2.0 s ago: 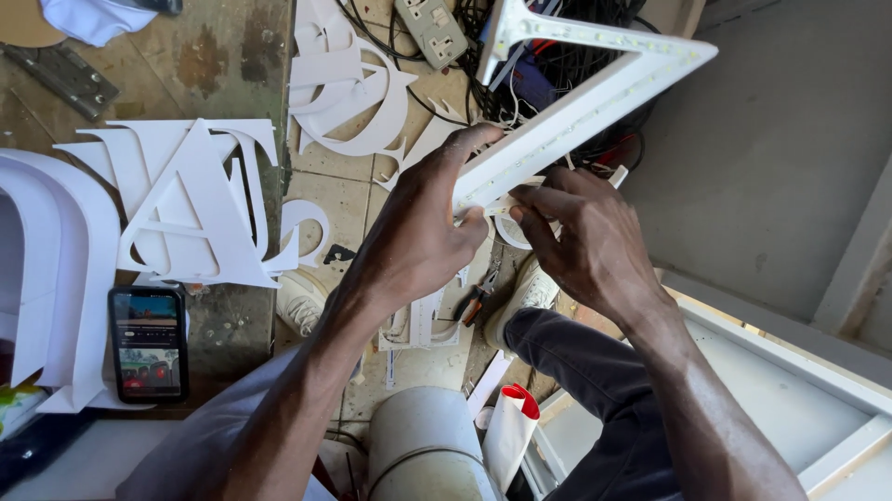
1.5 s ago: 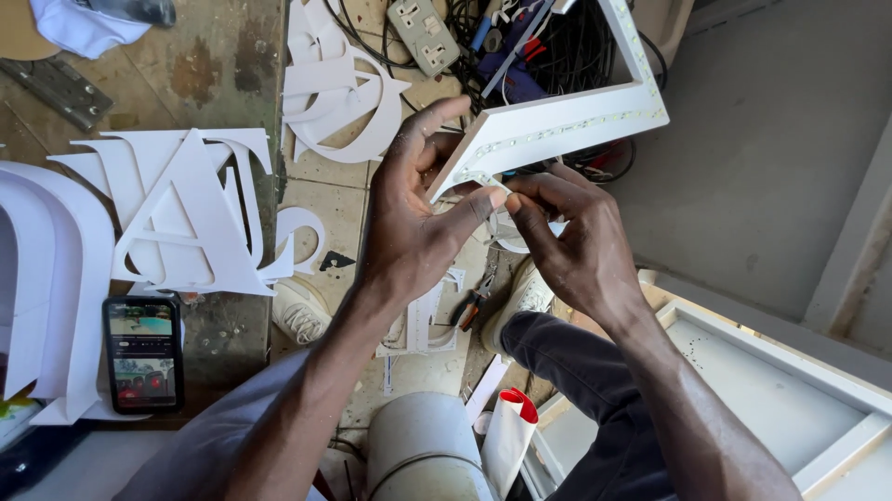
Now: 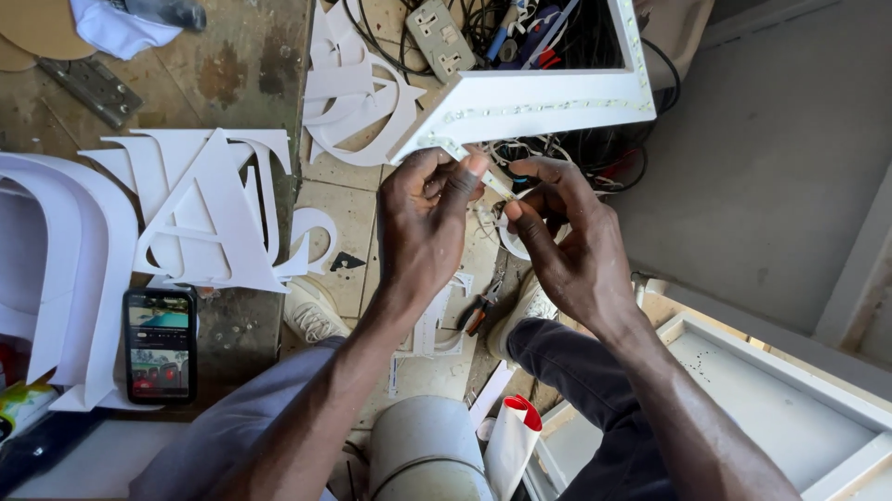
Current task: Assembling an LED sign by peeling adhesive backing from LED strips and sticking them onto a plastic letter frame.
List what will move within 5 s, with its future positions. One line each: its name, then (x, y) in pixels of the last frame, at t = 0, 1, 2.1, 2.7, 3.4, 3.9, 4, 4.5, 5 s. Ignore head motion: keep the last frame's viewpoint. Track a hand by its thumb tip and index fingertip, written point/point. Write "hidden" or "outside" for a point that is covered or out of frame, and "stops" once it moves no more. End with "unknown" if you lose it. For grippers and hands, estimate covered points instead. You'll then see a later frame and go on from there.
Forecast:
white plastic letter N: (537, 104) (410, 28) (510, 71) (508, 49) (528, 65) (533, 77) (534, 72) (533, 79) (539, 83)
white LED strip: (495, 185) (456, 166) (476, 168) (477, 161) (481, 164) (483, 168) (487, 167) (477, 163) (493, 177)
left hand: (477, 149)/(483, 162) (372, 93)/(384, 92) (453, 127)/(459, 135) (436, 111)/(445, 118) (452, 122)/(457, 127) (463, 127)/(467, 131) (470, 131)/(469, 132) (510, 173)/(501, 159) (479, 146)/(479, 139)
right hand: (511, 206)/(515, 164) (508, 220)/(513, 250) (494, 197)/(500, 193) (515, 190)/(512, 162) (508, 189)/(493, 167) (504, 195)/(494, 181) stops

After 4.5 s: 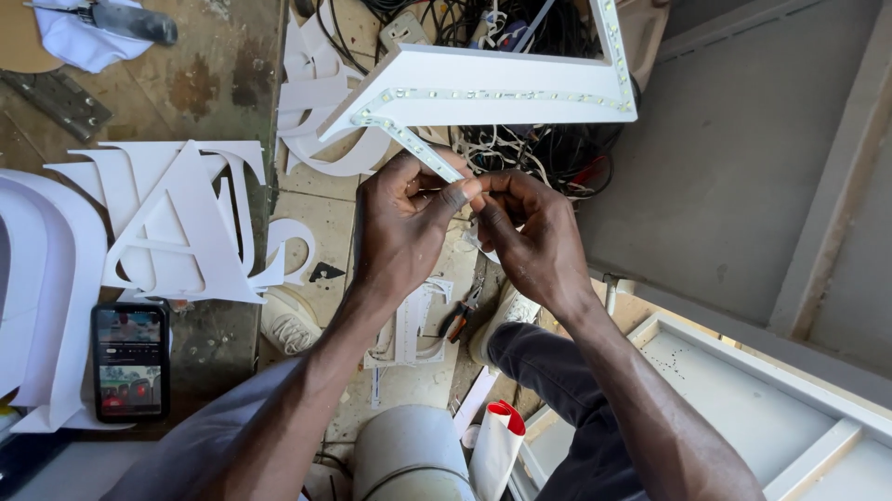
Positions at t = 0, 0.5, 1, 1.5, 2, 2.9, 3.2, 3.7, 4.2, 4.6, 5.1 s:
white plastic letter N: (495, 89) (501, 93) (482, 75) (417, 34) (427, 39) (400, 52) (426, 97) (375, 148) (352, 146) (350, 143) (373, 151)
white LED strip: (446, 170) (461, 182) (449, 169) (465, 174) (470, 176) (445, 175) (469, 200) (477, 224) (494, 204) (475, 213) (472, 208)
left hand: (476, 178)/(469, 166) (444, 152)/(445, 146) (473, 177)/(478, 176) (443, 150)/(445, 148) (450, 154)/(450, 150) (464, 180)/(422, 145) (469, 195)/(453, 214) (461, 233)/(483, 216) (448, 226)/(470, 192) (448, 218)/(459, 200) (448, 219)/(455, 201)
right hand: (475, 197)/(465, 190) (475, 197)/(469, 187) (471, 193)/(465, 177) (487, 190)/(493, 161) (488, 186)/(519, 125) (481, 194)/(486, 200) (480, 208)/(488, 209) (485, 224)/(481, 217) (490, 210)/(482, 194) (488, 211)/(481, 212) (485, 212)/(480, 212)

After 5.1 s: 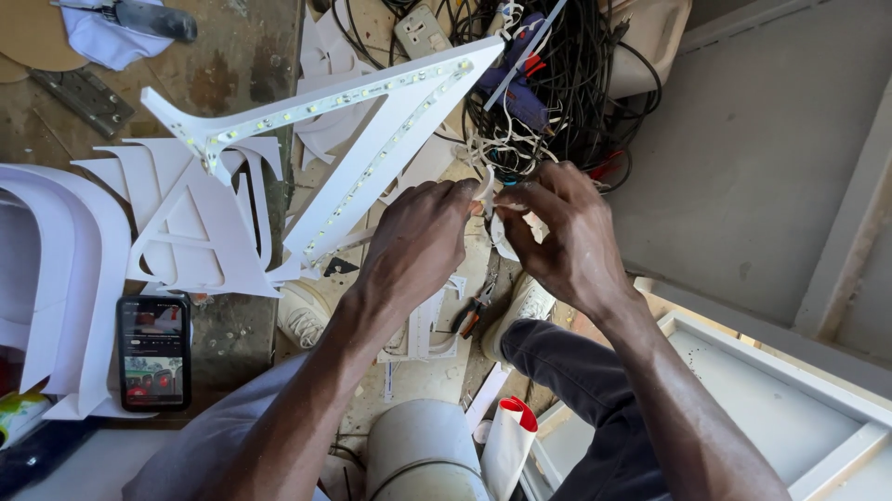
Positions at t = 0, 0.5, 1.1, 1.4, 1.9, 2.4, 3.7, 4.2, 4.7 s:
white plastic letter N: (390, 146) (389, 152) (395, 157) (389, 158) (386, 155) (384, 172) (357, 169) (354, 177) (351, 198)
white LED strip: (489, 203) (486, 214) (485, 212) (491, 214) (499, 209) (498, 206) (500, 187) stops
left hand: (464, 215)/(471, 196) (467, 226)/(478, 211) (463, 228)/(474, 229) (469, 228)/(481, 225) (485, 226)/(492, 218) (499, 212)/(506, 201) (491, 186)/(500, 213) (495, 191)/(503, 208) (500, 187)/(500, 210)
right hand: (503, 208)/(498, 208) (504, 215)/(489, 217) (493, 207)/(493, 207) (499, 209)/(497, 212) (500, 205)/(494, 204) (503, 197)/(492, 195) (523, 189)/(506, 180) (515, 193)/(511, 181) (512, 187)/(503, 181)

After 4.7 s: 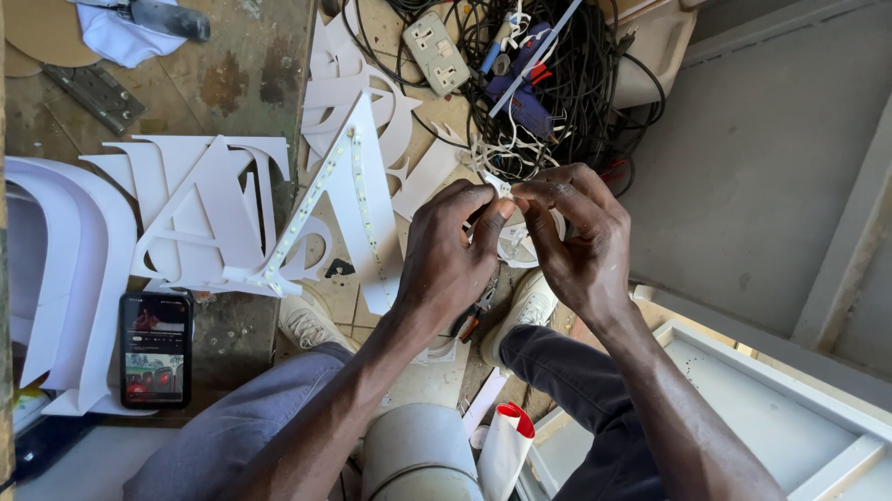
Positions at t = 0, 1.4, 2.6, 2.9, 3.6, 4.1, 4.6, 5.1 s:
white plastic letter N: (360, 202) (390, 181) (363, 163) (374, 157) (400, 156) (408, 176) (397, 167) (358, 157)
white LED strip: (507, 193) (514, 199) (513, 191) (525, 197) (516, 204) (516, 199) (517, 201) (521, 191)
left hand: (506, 194)/(505, 217) (486, 187)/(490, 181) (498, 191)/(487, 176) (503, 201)/(508, 195) (503, 203)/(515, 198) (504, 210)/(511, 207) (505, 208)/(511, 211) (491, 196)/(496, 194)
right hand: (519, 194)/(510, 189) (508, 202)/(507, 175) (513, 214)/(505, 187) (518, 203)/(524, 192) (526, 198)/(523, 203) (527, 197)/(522, 201) (528, 196)/(527, 194) (533, 190)/(538, 159)

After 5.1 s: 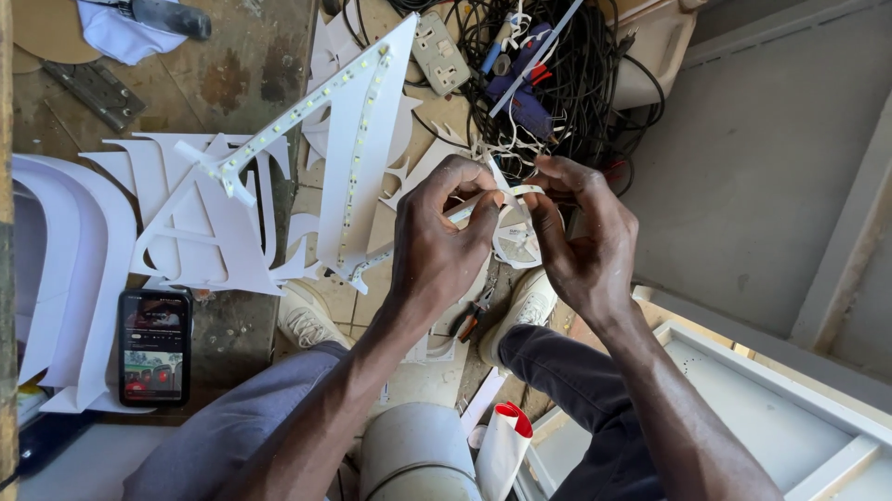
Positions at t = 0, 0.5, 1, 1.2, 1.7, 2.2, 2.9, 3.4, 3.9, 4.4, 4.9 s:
white plastic letter N: (360, 156) (366, 152) (361, 153) (344, 160) (346, 158) (355, 168) (367, 219) (323, 222) (317, 224) (374, 241) (374, 217)
white LED strip: (521, 191) (512, 190) (505, 189) (495, 181) (513, 177) (506, 191) (522, 197) (518, 189) (540, 185) (576, 181) (519, 186)
round white LED strip reel: (520, 237) (520, 237) (520, 237) (520, 237) (520, 237) (520, 237) (520, 237) (520, 237) (492, 230) (496, 234) (499, 236)
left hand: (492, 195)/(496, 194) (498, 198)/(498, 194) (496, 196)/(494, 185) (483, 184)/(485, 173) (497, 175)/(482, 157) (503, 173)/(490, 154) (507, 197)/(507, 185) (476, 177)/(478, 173) (456, 178)/(470, 174) (510, 222)/(521, 209) (487, 212)/(494, 211)
right hand: (533, 190)/(539, 159) (517, 194)/(520, 195) (518, 201)/(503, 198) (522, 212)/(493, 189) (525, 208)/(498, 179) (512, 201)/(501, 185) (511, 202)/(502, 186) (538, 211)/(532, 160) (573, 194)/(558, 184) (591, 160)/(602, 158) (544, 146)/(552, 169)

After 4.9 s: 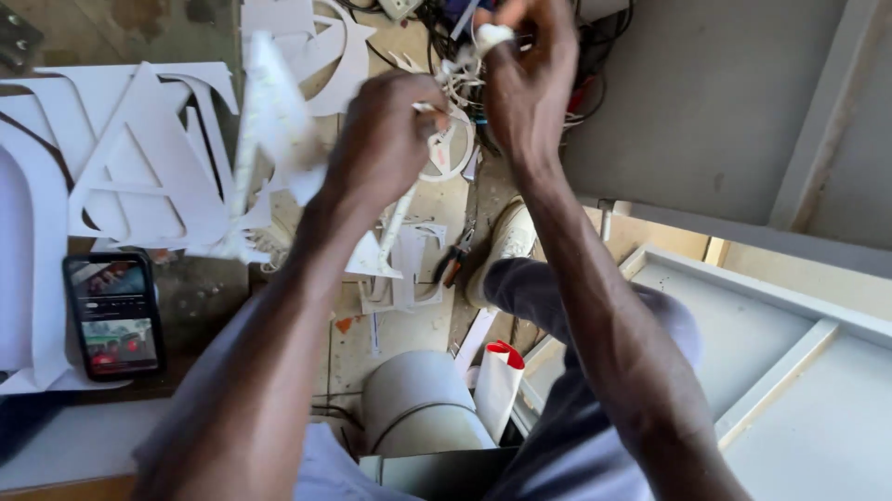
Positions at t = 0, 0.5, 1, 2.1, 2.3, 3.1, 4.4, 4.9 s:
white plastic letter N: (300, 146) (342, 202) (341, 222) (282, 243) (285, 248) (245, 245) (251, 239) (276, 246)
white LED strip: (467, 77) (451, 173) (429, 173) (431, 162) (445, 148) (388, 144) (405, 139) (417, 139)
orange and black pliers: (453, 259) (453, 259) (466, 245) (469, 130) (507, 127) (413, 211) (425, 181) (435, 173)
round white LED strip reel: (446, 142) (427, 117) stops
left hand: (438, 120)/(445, 118) (423, 173)/(436, 170) (410, 169)/(420, 167) (398, 169)/(412, 162) (409, 172)/(417, 160) (361, 157)/(376, 139) (381, 145)/(393, 133) (400, 146)/(414, 134)
right hand: (484, 9)/(500, 41) (486, 180)/(504, 153) (457, 250)/(475, 240) (461, 147)/(477, 107) (509, 153)/(515, 111) (414, 253)/(406, 220) (416, 224)/(396, 186) (431, 209)/(424, 149)

